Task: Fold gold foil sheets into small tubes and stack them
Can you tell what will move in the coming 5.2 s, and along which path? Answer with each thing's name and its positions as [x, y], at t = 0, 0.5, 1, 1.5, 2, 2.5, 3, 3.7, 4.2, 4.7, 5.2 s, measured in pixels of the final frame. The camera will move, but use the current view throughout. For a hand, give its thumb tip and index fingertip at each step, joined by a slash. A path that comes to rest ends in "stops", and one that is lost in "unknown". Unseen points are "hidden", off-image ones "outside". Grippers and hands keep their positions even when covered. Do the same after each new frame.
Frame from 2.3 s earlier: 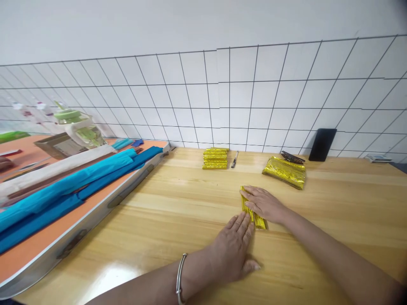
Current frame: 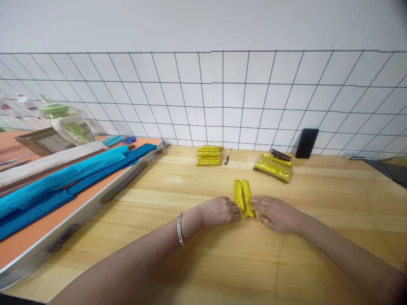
right hand: [262, 218]/[251, 210] [258, 213]/[249, 211] [261, 219]/[250, 209] [256, 220]/[252, 212] [257, 213]/[250, 211] [257, 213]/[248, 212] [256, 213]/[247, 212] [253, 210]/[247, 211] [255, 211]/[253, 212] [255, 209]/[255, 211] [255, 208]/[256, 210]

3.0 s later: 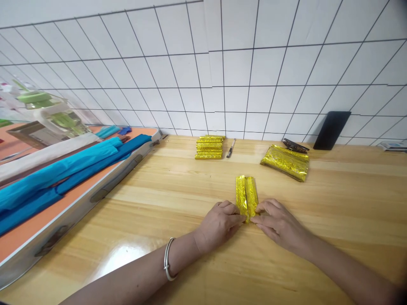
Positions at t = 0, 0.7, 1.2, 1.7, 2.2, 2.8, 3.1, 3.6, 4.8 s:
left hand: [242, 223]/[248, 221] [241, 217]/[244, 219] [241, 216]/[244, 217] [240, 216]/[241, 218] [240, 215]/[236, 218] [239, 214]/[235, 217] [239, 215]/[235, 218] [239, 215]/[236, 214] [243, 236]/[250, 228]
right hand: [262, 224]/[252, 221] [259, 220]/[252, 220] [262, 222]/[259, 222] [262, 219]/[261, 221] [261, 216]/[262, 219] [261, 216]/[262, 218] [260, 216]/[261, 219] [261, 215]/[262, 215] [262, 215]/[257, 216]

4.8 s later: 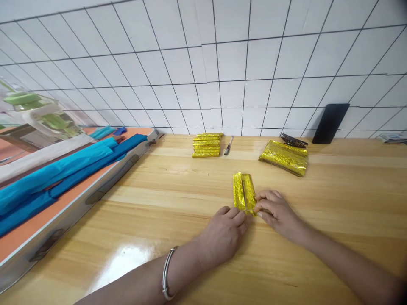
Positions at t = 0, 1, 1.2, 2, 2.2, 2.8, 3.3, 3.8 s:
left hand: [242, 233]/[249, 225] [243, 254]/[251, 224] [244, 256]/[251, 224] [241, 242]/[250, 222] [244, 242]/[251, 219] [241, 240]/[247, 221] [232, 230]/[241, 222] [228, 222]/[237, 221]
right hand: [262, 211]/[256, 212] [263, 234]/[252, 216] [262, 235]/[250, 219] [267, 229]/[258, 218] [265, 229]/[257, 218] [263, 232]/[253, 217] [271, 230]/[258, 218] [272, 230]/[260, 219]

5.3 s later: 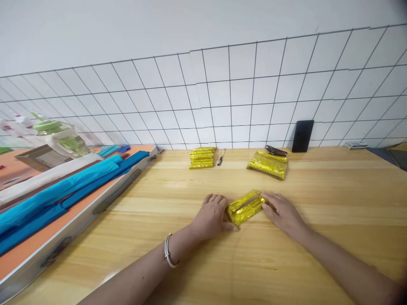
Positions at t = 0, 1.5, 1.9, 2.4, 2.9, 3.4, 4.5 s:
gold foil sheet: [245, 208] [242, 209] [243, 210] [244, 211] [235, 208] stops
left hand: [239, 232]/[228, 211] [226, 211]/[232, 196] [232, 210]/[234, 192] [232, 214]/[235, 195] [222, 203]/[228, 187] [222, 203]/[229, 190] [225, 206]/[229, 191]
right hand: [266, 205]/[260, 196] [242, 200]/[236, 189] [243, 200]/[236, 190] [241, 198]/[234, 191] [235, 197]/[230, 186] [240, 200]/[234, 187] [241, 200]/[236, 191]

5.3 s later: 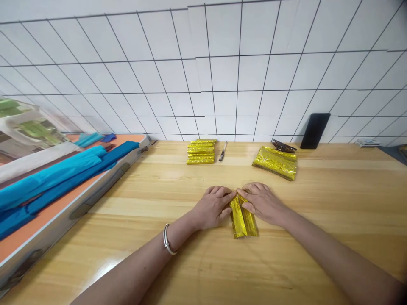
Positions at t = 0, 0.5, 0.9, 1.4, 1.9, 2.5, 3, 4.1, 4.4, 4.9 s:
left hand: [232, 209]/[241, 193] [227, 211]/[236, 197] [227, 216]/[237, 200] [232, 247]/[243, 219] [233, 253]/[241, 218] [230, 242]/[241, 219] [224, 237]/[239, 216] [235, 235]/[239, 229] [232, 242]/[239, 240] [231, 230]/[239, 227]
right hand: [244, 204]/[237, 190] [250, 208]/[242, 193] [247, 210]/[241, 193] [251, 210]/[243, 194] [254, 210]/[242, 196] [249, 219]/[239, 198] [248, 220]/[240, 197] [250, 220]/[240, 198] [250, 221]/[241, 198] [257, 244]/[247, 218]

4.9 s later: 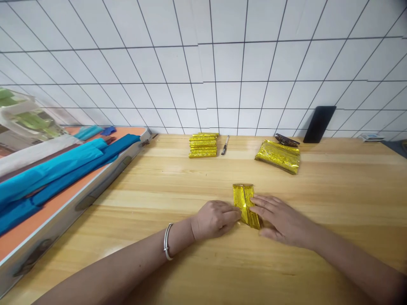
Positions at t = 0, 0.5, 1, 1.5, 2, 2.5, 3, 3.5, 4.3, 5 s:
left hand: [236, 221]/[243, 219] [236, 229]/[241, 227] [239, 227]/[242, 229] [240, 225]/[240, 228] [238, 222]/[238, 225] [236, 221]/[235, 225] [236, 222]/[234, 225] [236, 221]/[233, 224] [238, 223]/[235, 225] [234, 222]/[236, 221]
right hand: [261, 235]/[251, 210] [262, 227]/[253, 225] [261, 230]/[254, 228] [257, 230]/[251, 227] [257, 225]/[253, 226] [257, 223]/[255, 226] [256, 223]/[258, 226] [256, 224]/[260, 228] [253, 225]/[251, 224] [253, 223]/[250, 225]

